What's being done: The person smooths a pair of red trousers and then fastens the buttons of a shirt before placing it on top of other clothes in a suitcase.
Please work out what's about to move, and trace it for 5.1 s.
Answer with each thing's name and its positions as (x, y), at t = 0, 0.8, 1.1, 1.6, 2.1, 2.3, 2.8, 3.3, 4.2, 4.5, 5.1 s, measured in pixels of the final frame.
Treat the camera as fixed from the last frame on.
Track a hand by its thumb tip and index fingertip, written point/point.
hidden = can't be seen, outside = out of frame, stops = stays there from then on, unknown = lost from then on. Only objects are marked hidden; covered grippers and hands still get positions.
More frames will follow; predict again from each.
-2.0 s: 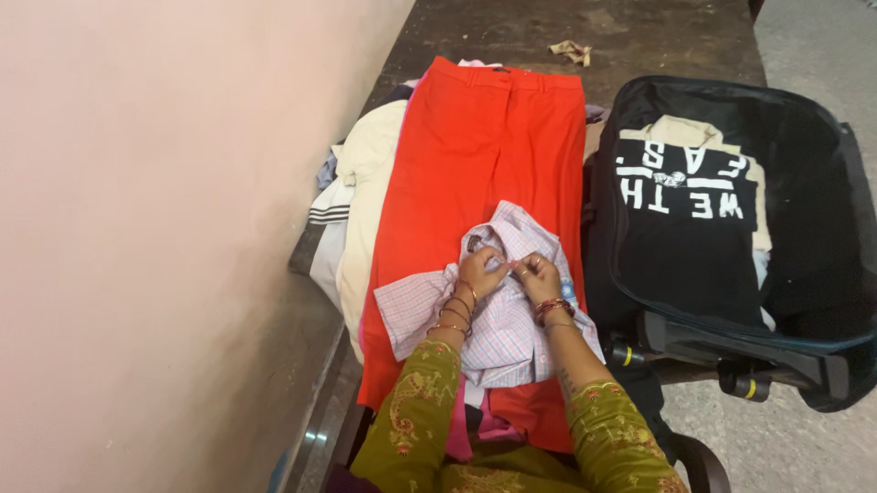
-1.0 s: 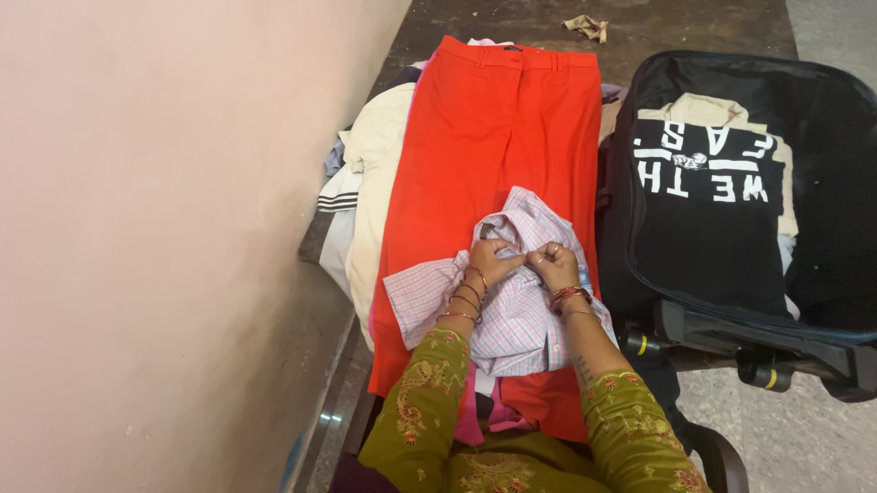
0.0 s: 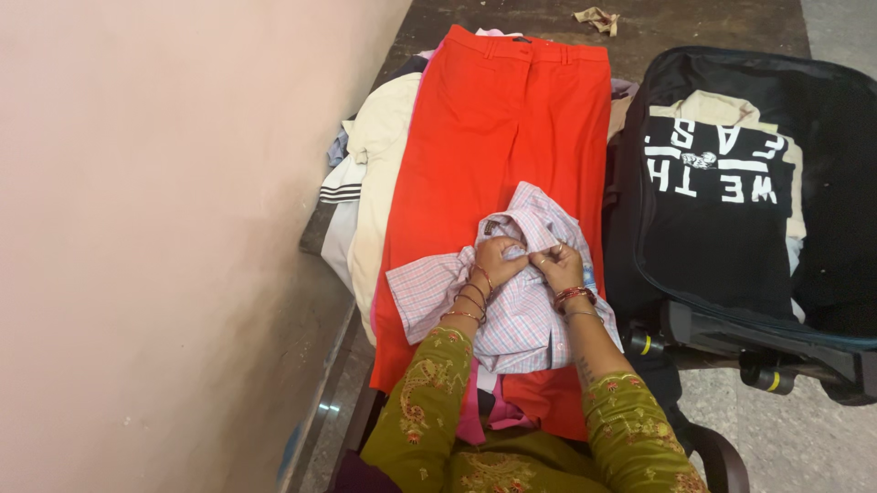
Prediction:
left hand: (526, 259)/(521, 248) (508, 227)/(508, 224) (543, 242)/(539, 236) (530, 247)/(528, 247) (531, 254)/(528, 250) (529, 252)/(526, 246) (529, 253)/(527, 250) (526, 250)/(527, 250) (532, 254)/(532, 249) (535, 259)/(531, 252) (531, 260)/(530, 255)
right hand: (532, 255)/(535, 257) (565, 221)/(562, 224) (575, 198)/(572, 203) (534, 255)/(535, 247) (541, 249)/(540, 242) (538, 251)/(537, 246) (541, 253)/(543, 243) (538, 251)/(547, 244) (566, 223)/(575, 212) (536, 253)/(546, 255) (540, 251)/(540, 257)

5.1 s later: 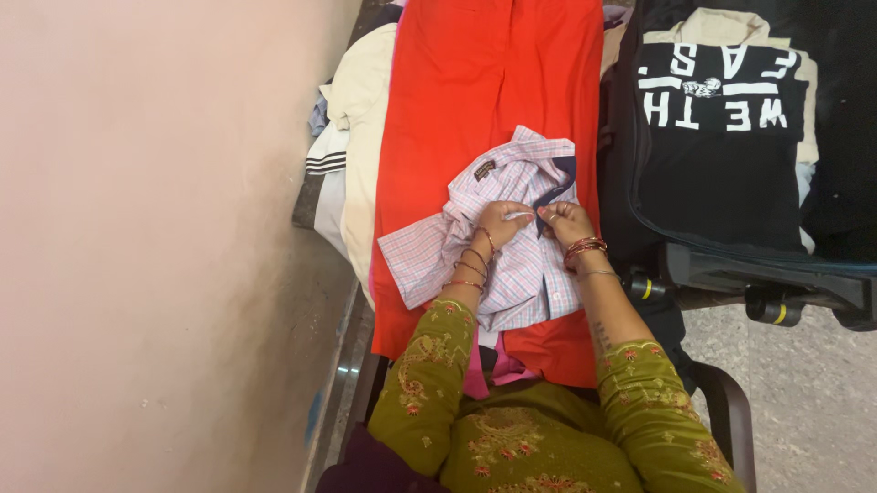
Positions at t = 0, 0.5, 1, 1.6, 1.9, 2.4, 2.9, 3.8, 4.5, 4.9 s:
pink checked short-sleeved shirt: (515, 236) (517, 234) (516, 223) (511, 223) (513, 222) (513, 223) (514, 215) (509, 202) stops
left hand: (532, 218)/(530, 213) (534, 229)/(522, 209) (534, 222)/(535, 212) (534, 224)/(526, 220) (536, 226)/(528, 223) (533, 226)/(533, 222) (496, 198)/(490, 195) (530, 209)/(530, 204) (534, 221)/(534, 218) (532, 221)/(533, 217)
right hand: (540, 208)/(540, 214) (552, 200)/(553, 206) (559, 172)/(566, 175) (535, 221)/(537, 221) (545, 216)/(545, 218) (544, 219)/(546, 220) (576, 182)/(581, 184) (529, 210)/(545, 216) (550, 215)/(546, 221) (544, 221)/(544, 218)

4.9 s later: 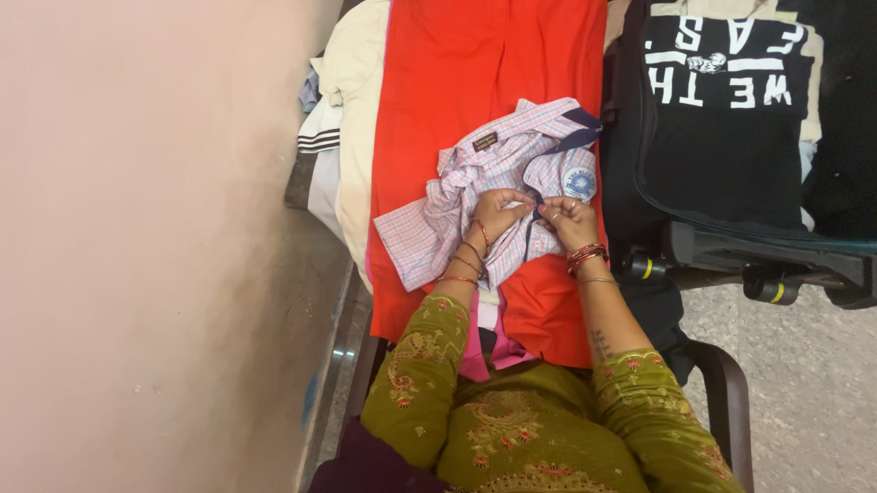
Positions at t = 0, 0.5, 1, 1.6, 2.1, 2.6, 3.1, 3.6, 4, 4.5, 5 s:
left hand: (530, 208)/(530, 204) (534, 206)/(531, 203) (534, 207)/(533, 205) (535, 210)/(532, 206) (531, 213)/(529, 207) (533, 212)/(529, 209) (487, 180)/(467, 171) (520, 202)/(515, 192) (519, 217)/(513, 223) (522, 239)/(517, 236) (517, 244)/(514, 236)
right hand: (543, 207)/(542, 204) (548, 203)/(546, 204) (546, 208)/(545, 207) (547, 209)/(544, 206) (542, 211)/(541, 210) (544, 211)/(544, 209) (586, 168)/(591, 168) (539, 191)/(554, 180) (528, 221)/(541, 210) (535, 236)/(543, 228) (520, 239)/(529, 233)

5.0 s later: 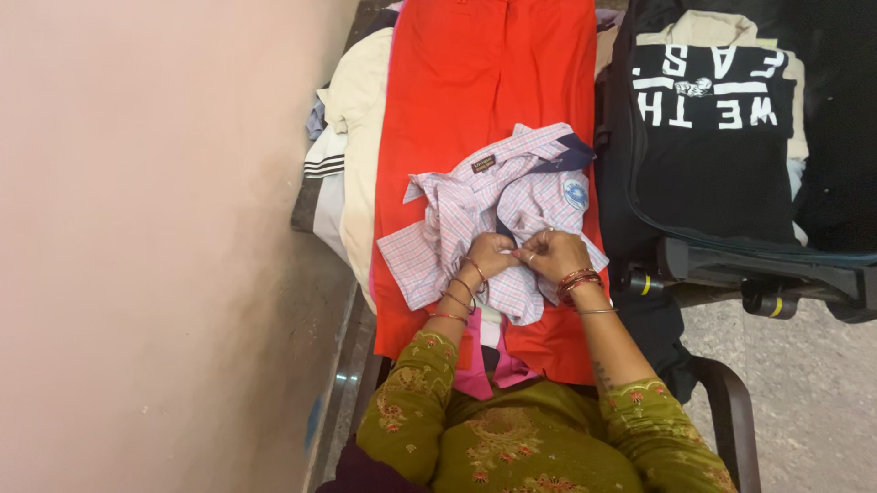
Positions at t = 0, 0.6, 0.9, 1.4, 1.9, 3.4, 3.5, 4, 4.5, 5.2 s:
pink checked short-sleeved shirt: (499, 219) (498, 224) (501, 225) (502, 225) (500, 223) (492, 199) (484, 190) (493, 229) (489, 205) (493, 180)
left hand: (518, 261)/(515, 253) (522, 256)/(519, 254) (522, 260)/(521, 256) (521, 259)/(523, 254) (523, 257)/(519, 252) (430, 124)/(421, 116) (427, 118)/(420, 108) (464, 183)/(458, 176) (470, 143)/(460, 122) (414, 105)/(409, 81)
right hand: (520, 256)/(530, 250) (531, 251)/(530, 249) (532, 253)/(532, 251) (533, 252)/(535, 249) (533, 251)/(531, 248) (542, 139)/(561, 111) (547, 136)/(555, 108) (508, 184)/(521, 164) (517, 191)/(512, 173) (571, 104)/(569, 100)

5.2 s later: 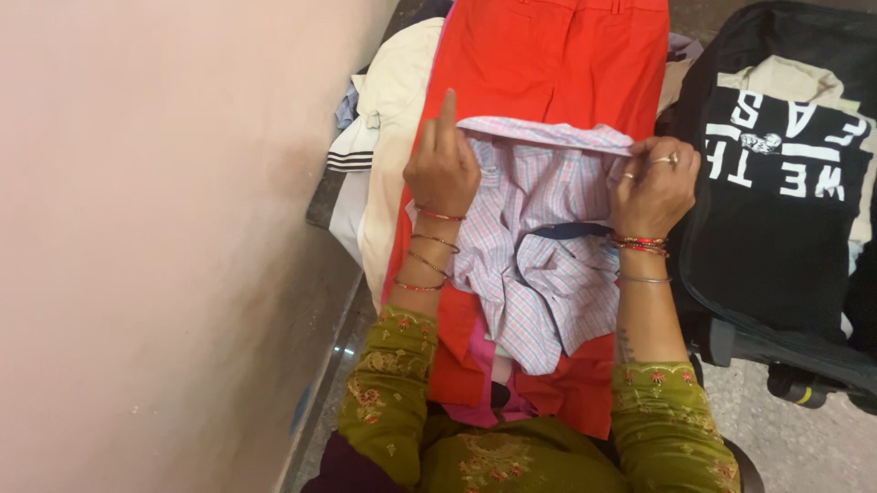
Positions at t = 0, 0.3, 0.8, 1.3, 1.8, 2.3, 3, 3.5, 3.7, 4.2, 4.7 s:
pink checked short-sleeved shirt: (534, 233) (536, 233) (539, 194) (535, 208) (528, 201) (525, 214) (519, 203) stops
left hand: (457, 135)/(457, 107) (464, 119)/(459, 117) (453, 45)/(442, 47) (487, 133)/(452, 100) (458, 129)/(443, 113) (528, 217)/(513, 216) (515, 217)/(507, 216) (516, 212)/(508, 210) (510, 209)/(508, 201) (484, 106)/(466, 95) (500, 105)/(496, 96)
right hand: (639, 160)/(640, 156) (653, 131)/(663, 128) (678, 75)/(692, 84) (613, 122)/(647, 95) (569, 161)/(573, 140) (570, 180)/(571, 167) (600, 111)/(648, 68) (572, 149)/(611, 127) (556, 140)/(586, 109) (552, 158)/(574, 130) (560, 159)/(583, 134)

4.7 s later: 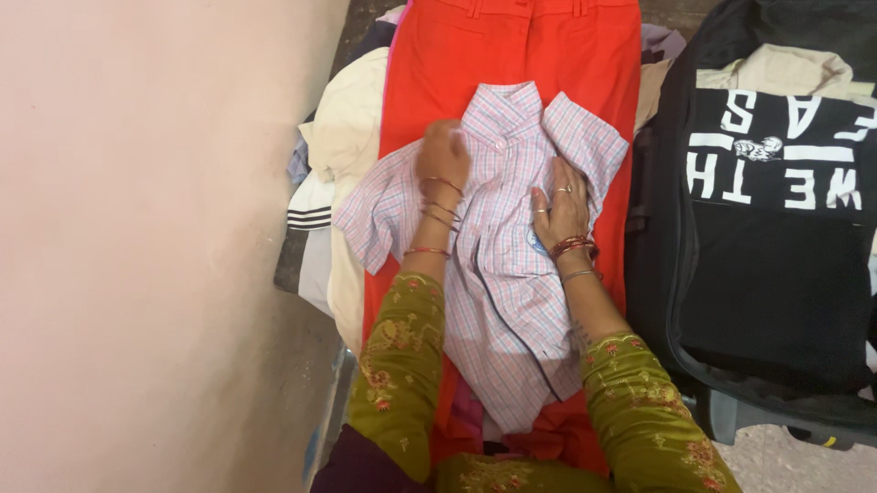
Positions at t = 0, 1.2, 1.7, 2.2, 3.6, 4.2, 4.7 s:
pink checked short-sleeved shirt: (499, 244) (500, 74) (500, 127) (492, 140) (503, 185) (505, 200) (488, 202)
left hand: (460, 135)/(454, 125) outside (438, 179)/(439, 185) (416, 225)/(435, 220) (481, 268)/(478, 253) (516, 332)/(494, 281) (492, 282)/(485, 278)
right hand: (537, 192)/(558, 159) outside (512, 169)/(545, 134) (498, 325)/(502, 257) (591, 287)/(586, 278) (610, 302)/(585, 279) (512, 315)/(522, 281)

